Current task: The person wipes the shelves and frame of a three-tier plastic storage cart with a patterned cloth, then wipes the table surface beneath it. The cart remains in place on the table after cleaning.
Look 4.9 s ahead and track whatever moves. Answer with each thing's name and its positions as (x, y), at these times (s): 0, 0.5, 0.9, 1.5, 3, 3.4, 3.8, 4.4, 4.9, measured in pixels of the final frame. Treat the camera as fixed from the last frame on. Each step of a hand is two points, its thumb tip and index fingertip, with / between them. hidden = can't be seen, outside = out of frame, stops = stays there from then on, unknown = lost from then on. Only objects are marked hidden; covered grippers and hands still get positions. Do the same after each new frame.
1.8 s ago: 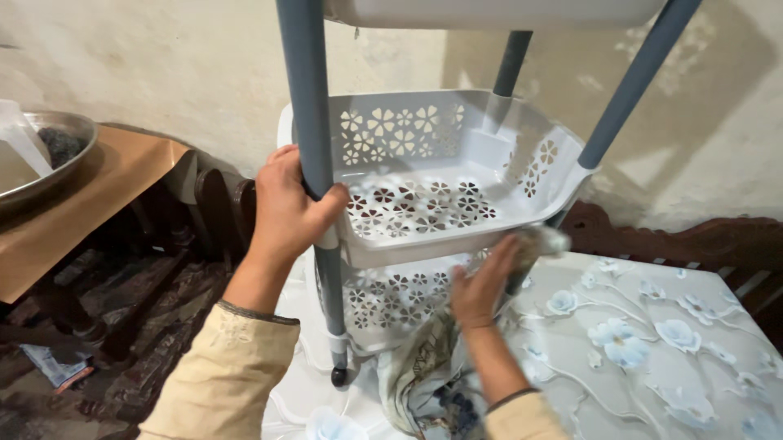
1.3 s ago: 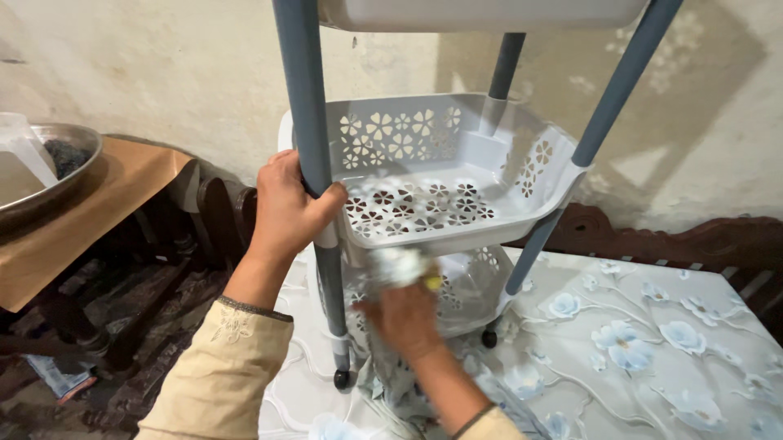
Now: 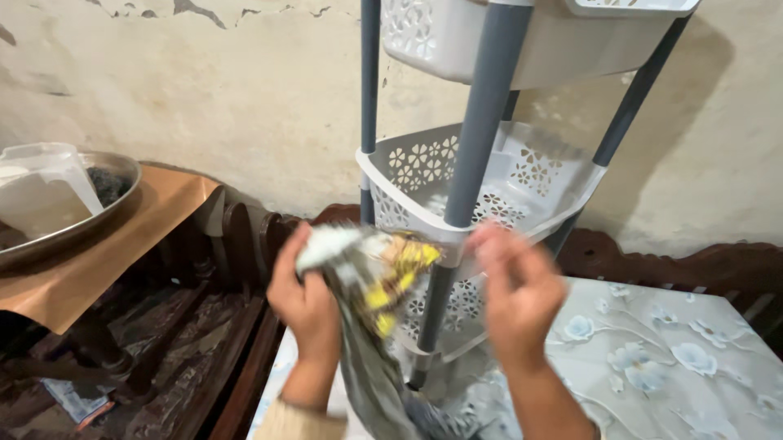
grey three-tier plastic cart: (480, 202) (463, 191) (459, 192) (437, 187) (431, 192) (469, 216) (502, 218) (530, 212) (536, 229)
patterned cloth: (367, 293) (369, 222) (347, 229) (347, 255) (357, 300) (330, 246) (374, 309) (407, 313) (433, 344)
left hand: (312, 267)/(308, 227) (415, 236)/(416, 199) (371, 184)/(360, 149) (388, 238)/(361, 202) (417, 292)/(393, 251) (293, 237)/(311, 201) (414, 262)/(423, 224) (501, 291)/(463, 241) (492, 322)/(502, 291)
right hand: (489, 244)/(483, 235) (456, 219)/(449, 219) (454, 212)/(446, 222) (451, 221)/(446, 246) (442, 217)/(437, 235) (554, 248)/(544, 256) (560, 255)/(596, 234) (510, 222)/(527, 249) (670, 273)/(658, 278)

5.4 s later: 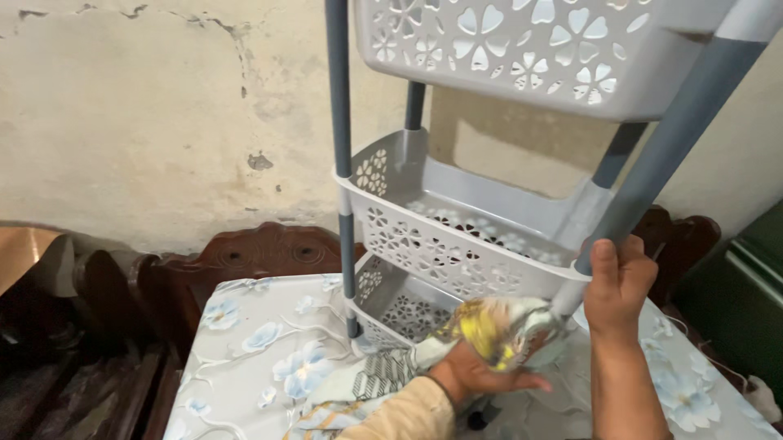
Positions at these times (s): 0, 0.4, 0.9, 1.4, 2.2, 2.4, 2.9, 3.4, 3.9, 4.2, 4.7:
patterned cloth: (447, 348) (407, 281) (438, 315) (433, 333) (434, 337) (437, 324) (437, 317) (429, 324) (433, 339) (438, 342) (441, 344)
left hand: (552, 383)/(558, 325) (419, 240)/(365, 211) (529, 341)/(512, 294) (520, 354)/(511, 313) (517, 340)/(519, 309) (500, 337)/(515, 305) (513, 305)/(486, 271) (496, 307)/(453, 256) (501, 305)/(458, 260) (498, 304)/(458, 259) (505, 305)/(454, 260)
right hand: (598, 246)/(584, 257) (600, 246)/(588, 250) (590, 238)/(588, 259) (580, 236)/(575, 248) (577, 233)/(572, 246) (576, 234)/(570, 248) (578, 236)/(573, 252) (573, 235)/(569, 249) (570, 234)/(568, 249) stops

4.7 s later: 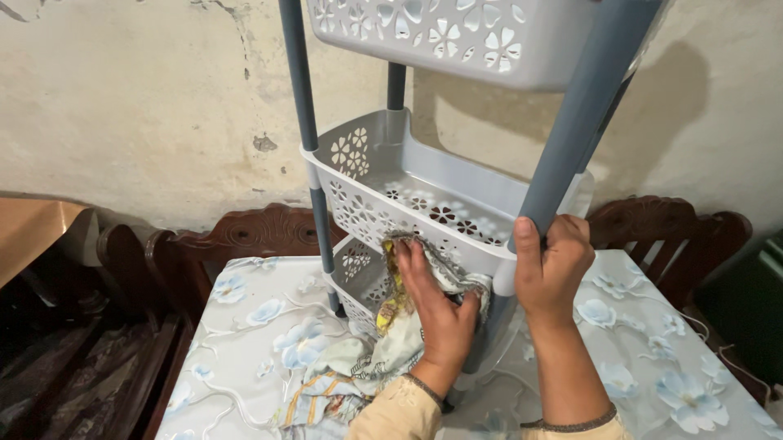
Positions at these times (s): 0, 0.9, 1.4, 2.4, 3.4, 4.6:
grey three-tier plastic cart: (434, 210) (434, 210) (432, 209) (433, 211) (477, 221) (473, 209)
patterned cloth: (398, 328) (393, 331) (388, 337) (401, 325) (333, 324) (365, 297)
left hand: (468, 294)/(414, 245) (470, 294)/(412, 245) (450, 291)/(411, 247) (474, 266)/(410, 241) (311, 286)/(303, 266) (362, 229)/(340, 204)
right hand: (516, 218)/(526, 234) (514, 217)/(523, 233) (511, 217)/(520, 235) (507, 216)/(516, 232) (610, 200)/(604, 194) (440, 213)/(468, 235)

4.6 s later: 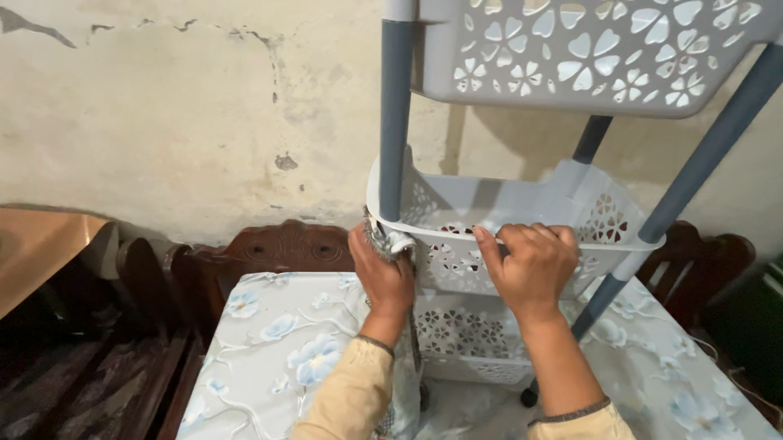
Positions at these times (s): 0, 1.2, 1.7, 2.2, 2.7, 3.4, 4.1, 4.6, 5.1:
grey three-tier plastic cart: (508, 220) (510, 217) (509, 216) (505, 217) (527, 231) (520, 221) stops
patterned cloth: (398, 306) (434, 341) (402, 344) (412, 348) (381, 325) (365, 304) (407, 306) (437, 316) (399, 293)
left hand: (395, 239)/(374, 215) (446, 303)/(417, 257) (450, 302)/(415, 263) (408, 335)/(419, 316) (339, 292)/(351, 271) (403, 239)/(430, 227) (400, 214)/(382, 189) (516, 315)/(494, 266) (421, 240)/(398, 217)
right hand: (476, 223)/(502, 245) (476, 228)/(495, 242) (476, 225)/(494, 240) (490, 222)/(502, 234) (515, 300)/(531, 255) (512, 242)/(538, 234) (560, 235)/(564, 248) (562, 231)/(563, 245) (552, 231)/(559, 250)

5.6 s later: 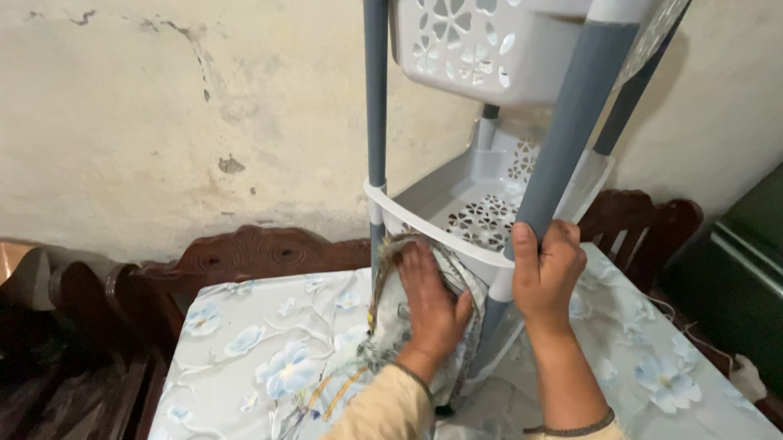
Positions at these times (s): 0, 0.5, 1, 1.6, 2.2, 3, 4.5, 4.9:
grey three-tier plastic cart: (480, 218) (478, 221) (527, 221) (537, 214) (530, 212) (514, 207) (484, 216) (467, 223)
patterned cloth: (398, 324) (393, 342) (422, 285) (454, 332) (467, 330) (450, 323) (429, 373) (399, 402)
left hand: (466, 296)/(422, 252) (371, 284)/(343, 271) (404, 231)/(431, 223) (480, 275)/(482, 246) (476, 277)/(489, 250) (538, 289)/(502, 237) (504, 370)/(502, 325) (519, 366)/(520, 357)
right hand: (515, 225)/(524, 239) (508, 236)/(525, 236) (680, 224)/(684, 213) (555, 237)/(554, 255) (553, 235)/(553, 255) (559, 237)/(554, 248) (553, 231)/(573, 232) (547, 391)/(572, 301)

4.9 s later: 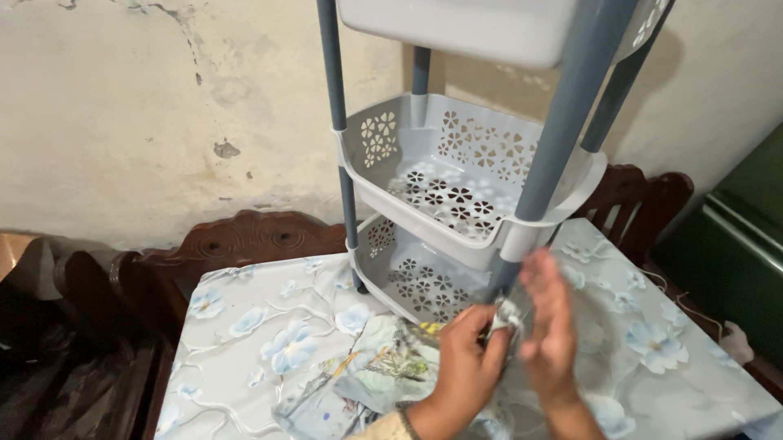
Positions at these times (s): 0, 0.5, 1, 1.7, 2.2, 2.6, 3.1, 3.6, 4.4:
grey three-tier plastic cart: (455, 196) (455, 196) (455, 196) (451, 202) (462, 198) (462, 198) (462, 198) (470, 201) (476, 206)
patterned cloth: (391, 364) (377, 378) (405, 339) (397, 356) (401, 361) (362, 379) (370, 385) (404, 305) (403, 325)
left hand: (503, 326)/(505, 318) (436, 325)/(432, 308) (363, 278)/(344, 253) (364, 288)/(337, 258) (356, 292)/(324, 275) (332, 328)/(325, 319) (344, 362)/(345, 360) (363, 275)/(343, 257) (382, 288)/(350, 267)
right hand: (527, 344)/(552, 262) (471, 360)/(467, 336) (434, 243)/(443, 235) (393, 276)/(389, 266) (413, 301)/(410, 303) (383, 361)/(380, 351) (377, 351)/(386, 346) (424, 242)/(437, 221) (390, 297)/(386, 287)

